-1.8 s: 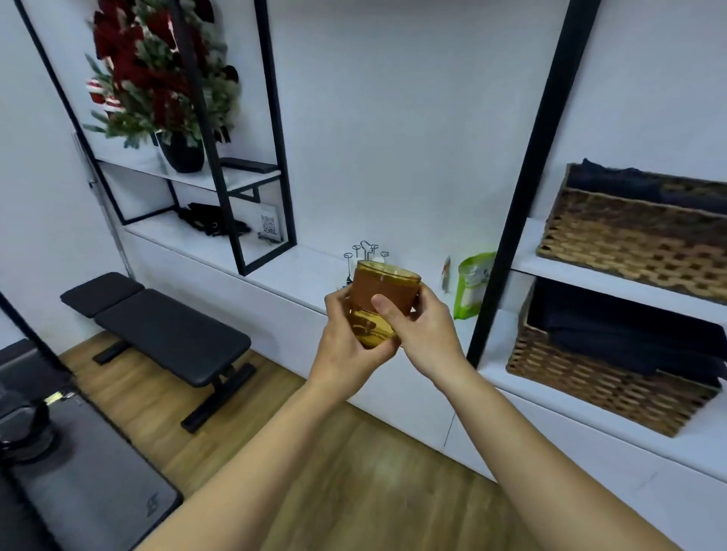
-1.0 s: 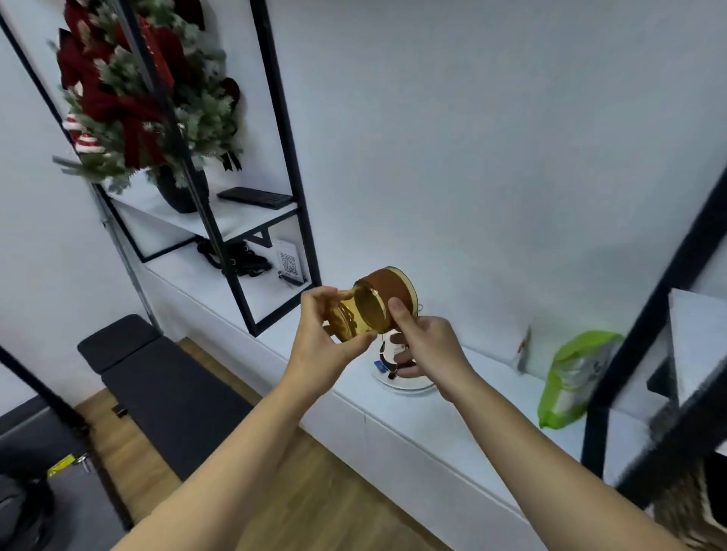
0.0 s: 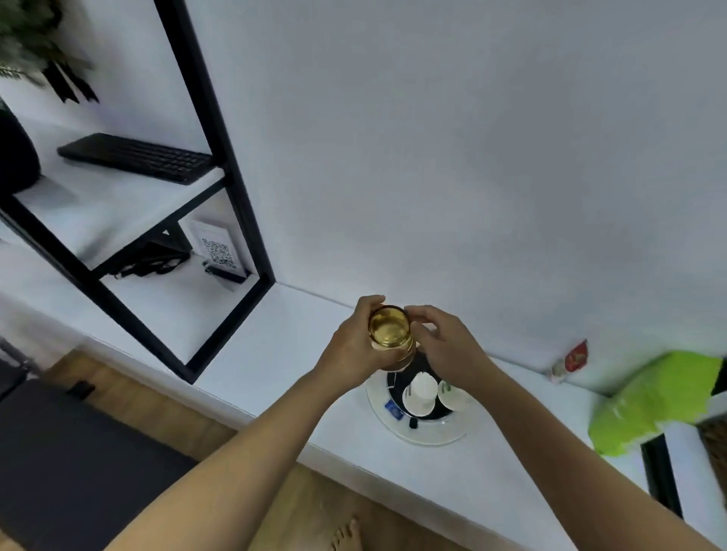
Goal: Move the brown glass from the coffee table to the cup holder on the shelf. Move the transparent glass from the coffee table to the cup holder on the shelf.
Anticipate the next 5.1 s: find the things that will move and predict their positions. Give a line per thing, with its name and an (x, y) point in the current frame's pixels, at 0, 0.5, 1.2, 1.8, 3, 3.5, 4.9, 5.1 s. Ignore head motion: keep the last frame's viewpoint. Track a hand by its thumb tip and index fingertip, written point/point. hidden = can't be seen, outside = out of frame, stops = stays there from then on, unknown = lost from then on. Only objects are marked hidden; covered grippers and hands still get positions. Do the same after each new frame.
amber glass with brown sleeve: (391, 334) (392, 348) (401, 366) (399, 365) (399, 365) (399, 365) hidden hidden
left hand: (411, 355)/(389, 300) (407, 366)/(399, 334) (409, 386)/(405, 348) (399, 337)/(402, 317) (353, 75)/outside unknown
right hand: (415, 322)/(401, 311) (402, 343)/(393, 345) (413, 373)/(409, 358) (410, 342)/(408, 326) (377, 108)/outside outside unknown

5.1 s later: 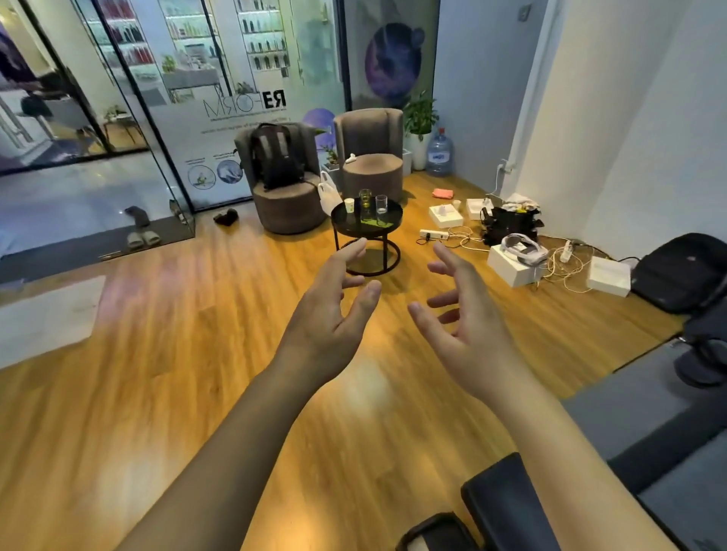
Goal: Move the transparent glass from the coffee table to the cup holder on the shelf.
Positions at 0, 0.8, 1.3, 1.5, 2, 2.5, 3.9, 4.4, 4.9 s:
transparent glass: (382, 204) (382, 204) (382, 204) (382, 204) (382, 204) (382, 204) (386, 172) (400, 107) (420, 65)
left hand: (376, 280)/(366, 236) (328, 151)/(328, 133) (334, 136)/(335, 128) (343, 131)/(343, 126) (361, 126)/(360, 122) (373, 160)/(370, 152) (386, 174)/(386, 170) (400, 116)/(401, 105) (422, 78)/(423, 60)
right hand: (408, 304)/(437, 240) (346, 163)/(358, 137) (355, 136)/(364, 119) (364, 129)/(372, 113) (375, 133)/(381, 118) (379, 146)/(387, 138) (381, 170)/(391, 164) (393, 107)/(407, 95) (411, 61)/(429, 49)

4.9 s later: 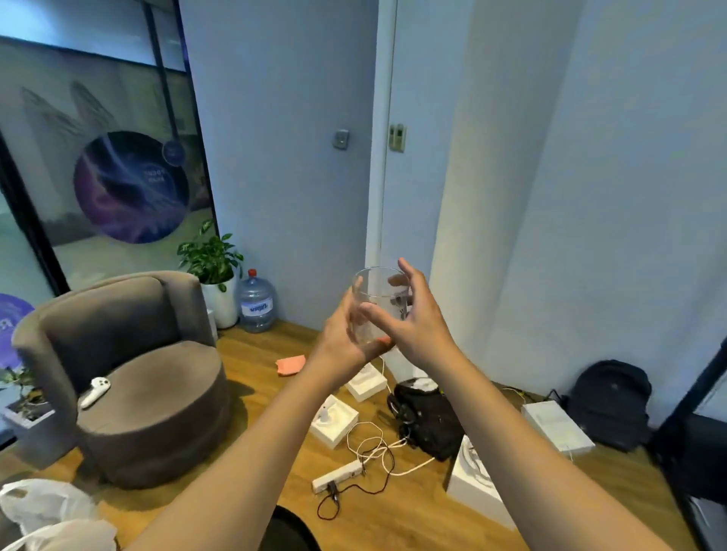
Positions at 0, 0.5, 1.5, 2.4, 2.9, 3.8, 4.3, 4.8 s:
transparent glass: (381, 303) outside hidden hidden hidden hidden hidden hidden
left hand: (396, 338)/(364, 277) outside/(690, 350) unknown
right hand: (360, 305)/(398, 258) (707, 406)/outside unknown

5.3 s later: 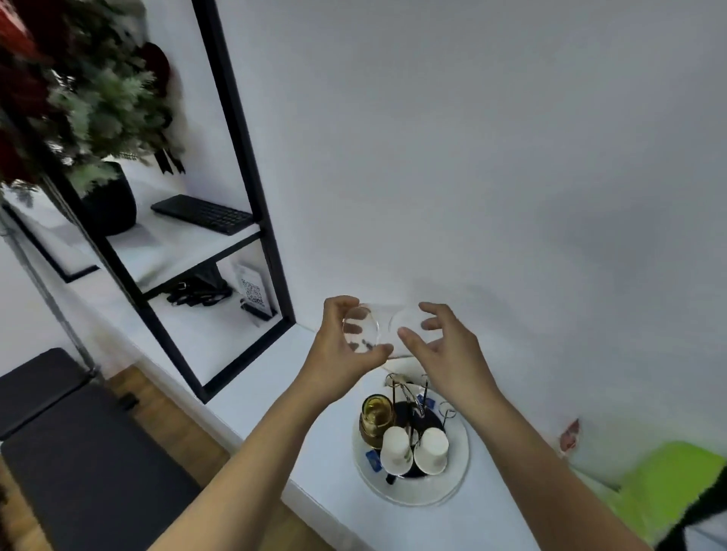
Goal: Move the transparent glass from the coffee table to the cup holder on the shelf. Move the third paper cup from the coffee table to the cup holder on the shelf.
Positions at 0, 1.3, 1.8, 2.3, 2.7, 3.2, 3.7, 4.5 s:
transparent glass: (389, 329) (390, 370) (391, 362) (355, 338) (355, 338) hidden hidden hidden
left hand: (391, 347)/(360, 306) (400, 394)/(407, 367) (399, 389)/(408, 351) (419, 219)/(424, 179) (415, 170)/(402, 103) (537, 226)/(550, 147) unknown
right hand: (400, 327)/(416, 302) (401, 381)/(401, 380) (398, 370)/(405, 361) (421, 220)/(445, 190) (432, 168)/(473, 110) (554, 238)/(678, 161) unknown

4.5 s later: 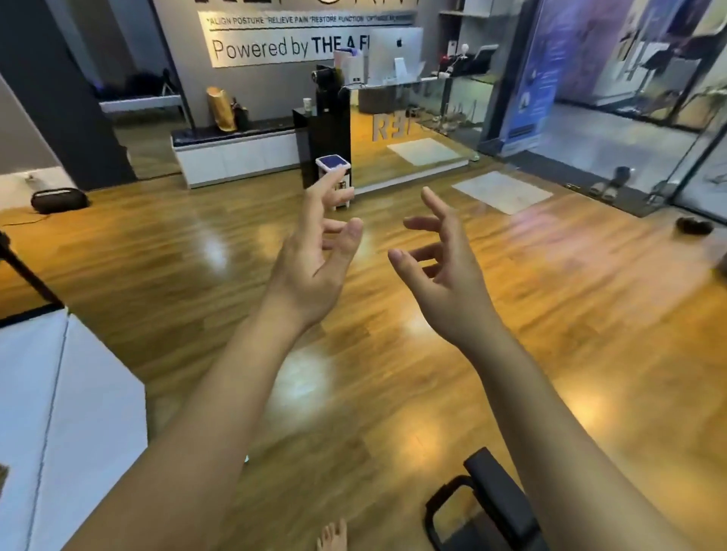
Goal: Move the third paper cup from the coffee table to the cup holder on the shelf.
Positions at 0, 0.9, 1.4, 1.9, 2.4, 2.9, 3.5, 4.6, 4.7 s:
left hand: (357, 220)/(340, 169) (578, 157)/(578, 124) (697, 153)/(705, 130) outside outside outside outside outside outside
right hand: (391, 252)/(424, 192) (585, 181)/(630, 163) (700, 172)/outside outside outside outside outside outside outside

